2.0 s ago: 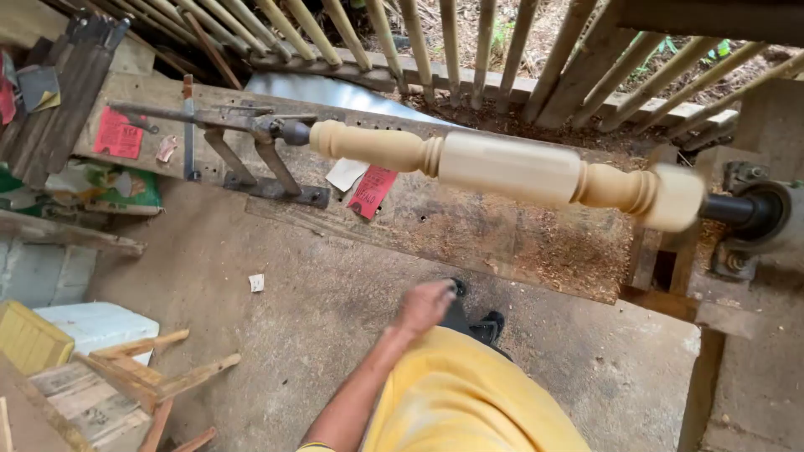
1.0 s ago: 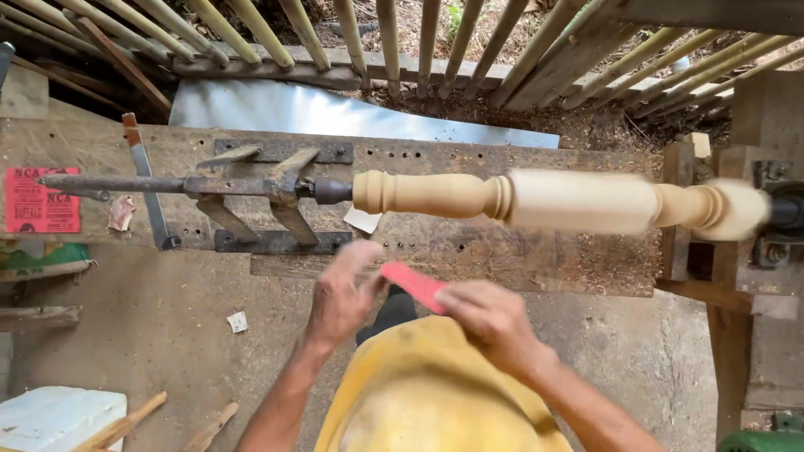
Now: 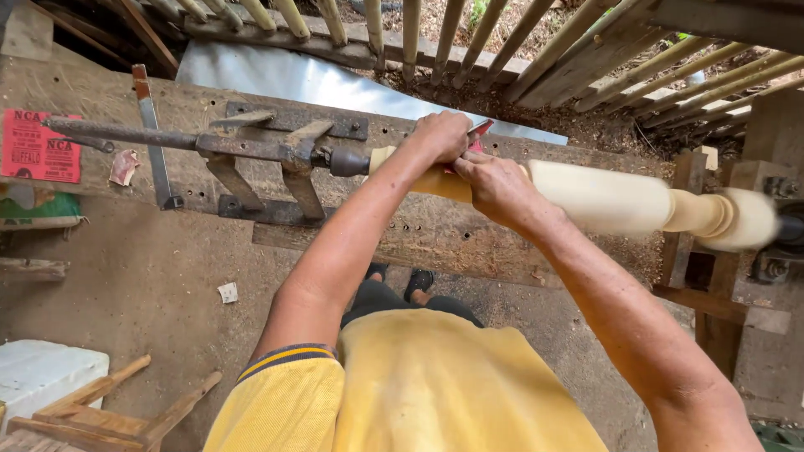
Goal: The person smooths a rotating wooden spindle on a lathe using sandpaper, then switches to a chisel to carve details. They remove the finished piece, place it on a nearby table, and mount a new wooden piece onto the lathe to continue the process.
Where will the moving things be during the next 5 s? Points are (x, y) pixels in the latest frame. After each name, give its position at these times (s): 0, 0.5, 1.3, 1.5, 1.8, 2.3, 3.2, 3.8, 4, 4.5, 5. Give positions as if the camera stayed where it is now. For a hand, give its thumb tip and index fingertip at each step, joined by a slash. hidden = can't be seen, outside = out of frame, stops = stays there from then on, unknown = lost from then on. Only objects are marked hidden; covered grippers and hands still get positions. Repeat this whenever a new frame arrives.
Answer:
red sandpaper piece: (476, 139) (462, 146) (507, 136) (514, 122) (522, 135) (520, 141) (442, 149) (457, 144) (459, 148) (447, 143) (445, 156)
left hand: (473, 139)/(462, 143) (458, 154)/(448, 159) (498, 140)/(483, 145) (505, 123)/(494, 132) (520, 135)/(505, 136) (512, 153)/(500, 147) (437, 165)/(433, 155) (453, 152)/(448, 155) (450, 161)/(446, 157) (455, 145)/(445, 161) (449, 162)/(437, 161)
right hand: (473, 172)/(455, 168) (461, 184)/(441, 175) (499, 177)/(492, 168) (523, 157)/(507, 151) (536, 166)/(521, 168) (534, 177)/(522, 179) (454, 188)/(436, 181) (462, 183)/(451, 184) (464, 188)/(448, 179) (446, 179)/(449, 184) (448, 193)/(439, 177)

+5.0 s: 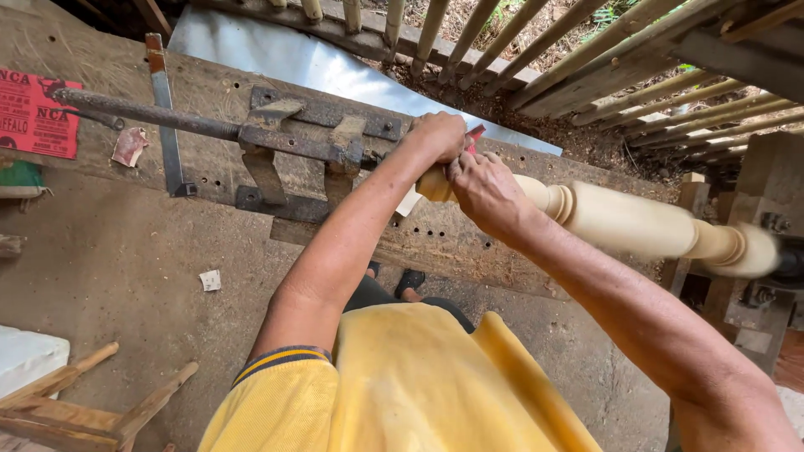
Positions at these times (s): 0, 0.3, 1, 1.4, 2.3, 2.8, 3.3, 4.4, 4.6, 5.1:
red sandpaper piece: (471, 142) (465, 140) (462, 138) (464, 131) (491, 137) (526, 137) (524, 128) (557, 124) (558, 120) (598, 114)
left hand: (467, 149)/(454, 146) (460, 146)/(448, 147) (465, 140)/(448, 146) (463, 139)/(448, 145) (476, 129)/(463, 137) (515, 127)/(500, 130) (507, 123)/(490, 129) (542, 124)/(527, 123) (544, 119)/(529, 117) (571, 138)/(590, 130)
right hand: (468, 179)/(461, 163) (466, 178)/(454, 159) (455, 182)/(437, 171) (461, 173)/(432, 166) (472, 177)/(475, 157) (505, 173)/(515, 145) (520, 165)/(519, 146) (531, 157)/(554, 137) (526, 151)/(544, 135) (587, 186)/(583, 156)

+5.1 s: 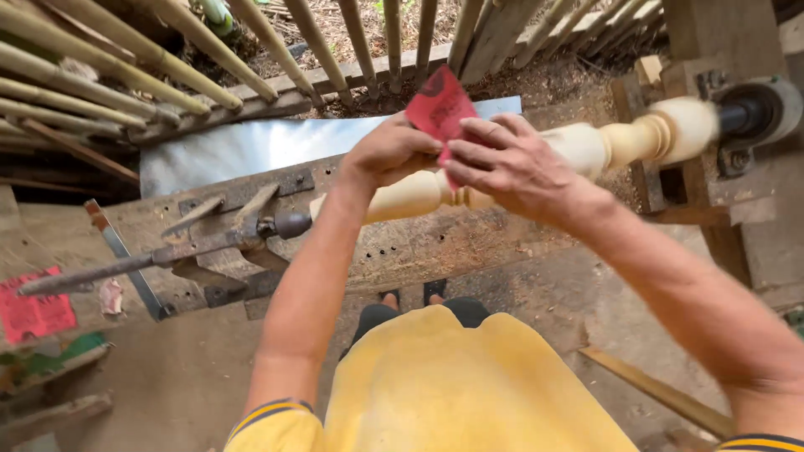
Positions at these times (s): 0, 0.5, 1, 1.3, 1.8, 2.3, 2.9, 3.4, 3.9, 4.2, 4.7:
red sandpaper piece: (442, 113) (455, 141) (448, 138) (455, 143) (434, 124) (425, 156) (427, 149) (420, 146) (427, 132) (588, 83) (623, 107)
left hand: (438, 142)/(452, 124) (458, 168)/(465, 144) (457, 163)/(460, 146) (457, 160)/(460, 147) (436, 137)/(445, 131) (412, 166)/(417, 164) (412, 156)/(407, 157) (408, 152)/(405, 157) (426, 136)/(417, 149) (583, 88)/(571, 112) (607, 111)/(592, 105)
right hand: (472, 177)/(444, 159) (484, 196)/(475, 194) (480, 187)/(475, 186) (476, 193)/(472, 192) (462, 178)/(442, 181) (422, 216)/(418, 184) (423, 205)/(422, 172) (420, 205)/(415, 169) (434, 192)/(427, 166) (588, 159)/(578, 135) (646, 137)/(627, 134)

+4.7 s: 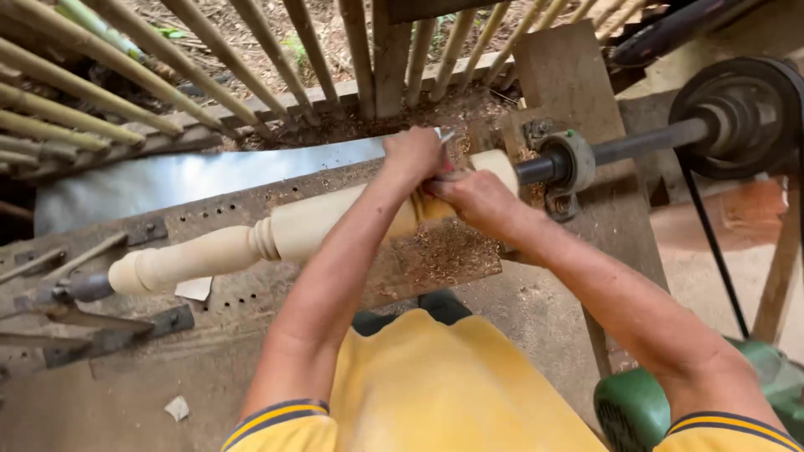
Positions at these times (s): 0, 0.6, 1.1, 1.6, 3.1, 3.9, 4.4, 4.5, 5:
red sandpaper piece: (443, 158) (435, 162) (438, 165) (441, 160) (424, 154) (417, 167) (417, 165) (418, 164) (425, 165)
left hand: (442, 159)/(431, 152) (423, 161)/(413, 163) (425, 158)/(418, 160) (428, 159)/(419, 167) (424, 161)/(416, 164) (409, 187)/(416, 176) (408, 181)/(420, 167) stops
right hand: (451, 193)/(430, 191) (441, 202)/(429, 197) (435, 206)/(418, 196) (423, 218)/(420, 207) (450, 205)/(427, 193) (435, 216)/(418, 213) (440, 210)/(411, 207) (439, 210)/(411, 209) (451, 213)/(422, 206)

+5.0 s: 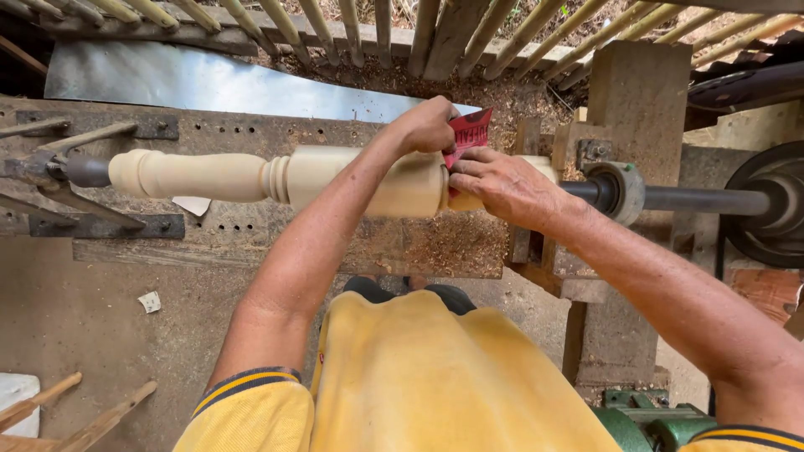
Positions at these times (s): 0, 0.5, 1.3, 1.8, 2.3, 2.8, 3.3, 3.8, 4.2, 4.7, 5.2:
red sandpaper piece: (469, 133) (463, 116) (482, 151) (492, 147) (490, 144) (483, 129) (488, 139) (484, 135) (486, 127) (485, 130) (473, 131)
left hand: (447, 141)/(457, 138) (450, 128)/(457, 129) (483, 138)/(481, 140) (486, 132)/(472, 148) (477, 134)/(460, 137) (481, 140)/(471, 146) (474, 131)/(465, 135) (470, 128)/(460, 141) (470, 137)/(464, 136) (465, 135)/(459, 134) (463, 134)/(462, 138)
right hand: (483, 192)/(455, 177) (480, 168)/(459, 162) (482, 208)/(475, 173) (468, 207)/(479, 172) (475, 203)/(489, 167) (466, 197)/(478, 162) (471, 204)/(483, 169) (469, 193)/(481, 161) (474, 204)/(484, 164) (466, 195)/(479, 165) (475, 193)/(476, 162)

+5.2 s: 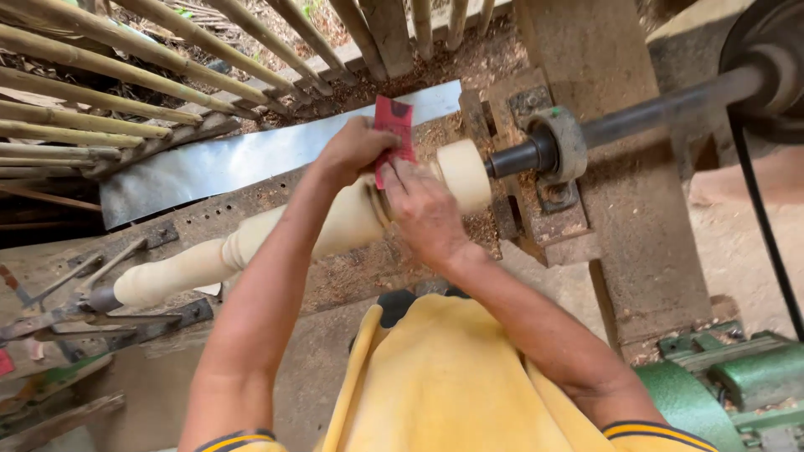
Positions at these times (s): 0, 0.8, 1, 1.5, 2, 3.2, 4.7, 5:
red sandpaper piece: (393, 134) (460, 133) (460, 136) (453, 126) (460, 141) (463, 132) (428, 158) (425, 159)
left hand: (396, 137)/(397, 141) (463, 163)/(464, 143) (463, 164)/(463, 140) (453, 150)/(456, 129) (459, 160)/(462, 142) (447, 148)/(456, 136) (417, 156)/(412, 153) (411, 156)/(411, 149)
right hand: (408, 193)/(394, 165) (487, 204)/(460, 201) (487, 203)/(461, 199) (494, 188)/(449, 193) (487, 202)/(465, 206) (479, 195)/(467, 192) (454, 201)/(427, 185) (448, 202)/(414, 198)

